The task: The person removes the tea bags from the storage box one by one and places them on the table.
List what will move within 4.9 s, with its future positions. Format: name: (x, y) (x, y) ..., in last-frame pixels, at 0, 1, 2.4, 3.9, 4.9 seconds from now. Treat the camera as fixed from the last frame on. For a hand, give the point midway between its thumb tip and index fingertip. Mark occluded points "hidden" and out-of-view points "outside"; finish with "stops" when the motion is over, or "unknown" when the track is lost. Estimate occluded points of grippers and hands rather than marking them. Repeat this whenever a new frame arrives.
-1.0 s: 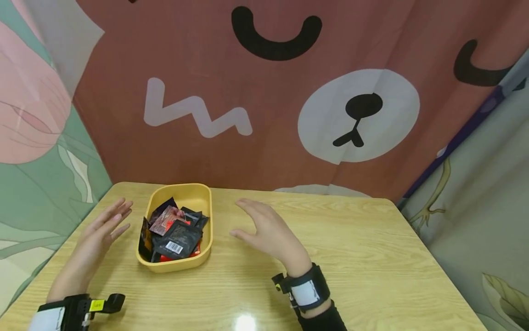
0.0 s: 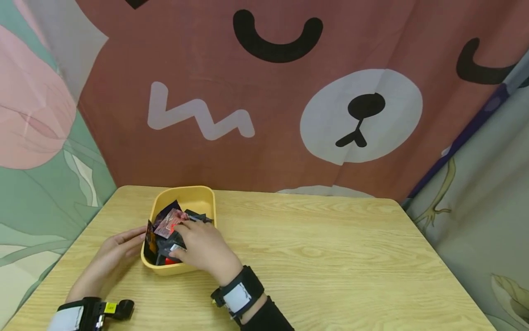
black tea bag with barcode: (174, 245) (175, 234) (231, 206) (238, 210) (238, 210)
bright red tea packet: (170, 261) (170, 261) (170, 261) (170, 261) (170, 241)
right hand: (172, 242) (172, 237) (232, 209) (196, 221) (172, 237)

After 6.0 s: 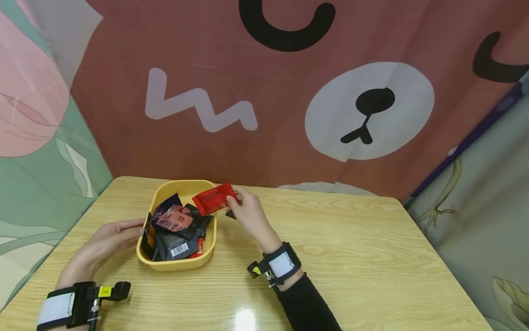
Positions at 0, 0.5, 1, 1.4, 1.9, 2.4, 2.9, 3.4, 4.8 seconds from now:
bright red tea packet: (215, 199) (265, 186) (282, 199) stops
right hand: (227, 194) (276, 185) (297, 196) (298, 197) (298, 191) (274, 184) (237, 192) (195, 215) (178, 222)

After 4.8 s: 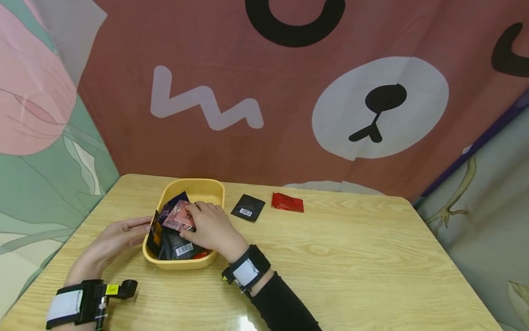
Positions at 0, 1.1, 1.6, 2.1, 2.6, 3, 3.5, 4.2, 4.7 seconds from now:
pink and black patterned tea bag: (179, 216) (247, 196) (273, 190) (305, 191) (319, 199) (319, 205) (317, 206) (316, 211) (323, 215)
right hand: (184, 221) (249, 199) (276, 192) (306, 191) (323, 201) (324, 210) (322, 211) (322, 207) (311, 189)

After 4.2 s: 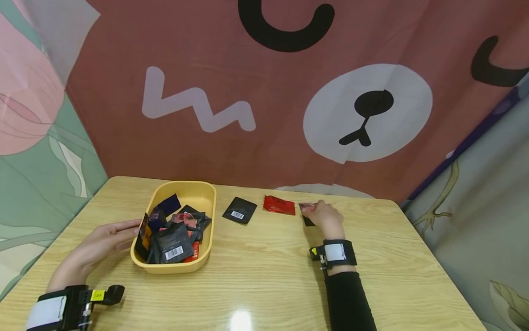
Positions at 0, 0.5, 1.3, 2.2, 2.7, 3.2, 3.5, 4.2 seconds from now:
black tea bag with barcode: (174, 243) (174, 243) (174, 243) (174, 243) (165, 244) (165, 243) (162, 243) (164, 232)
right hand: (314, 209) (303, 191) (255, 195) (180, 229) (164, 242) (169, 241) (166, 237) (167, 223)

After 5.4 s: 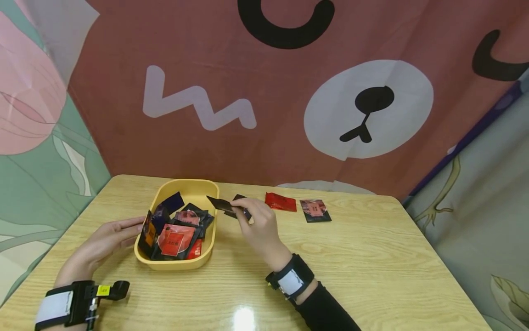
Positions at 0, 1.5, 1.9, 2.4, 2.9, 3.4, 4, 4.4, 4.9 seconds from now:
black tea bag with barcode: (222, 204) (344, 186) (346, 194) (346, 204) (342, 207) stops
right hand: (234, 206) (364, 183) (366, 192) (365, 203) (361, 208) (361, 210) (359, 202) (352, 193) (333, 182)

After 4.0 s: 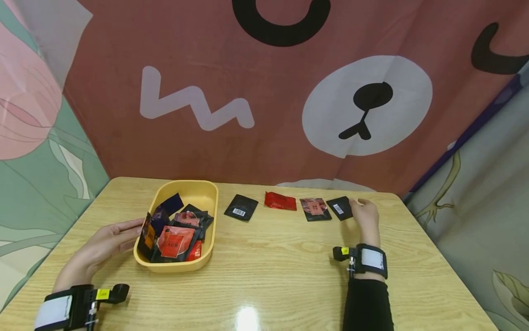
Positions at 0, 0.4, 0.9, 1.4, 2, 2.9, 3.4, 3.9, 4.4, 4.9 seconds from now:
right hand: (359, 200) (352, 191) (332, 181) (296, 183) (258, 192) (225, 206) (194, 214) (165, 235) (165, 245) (167, 245)

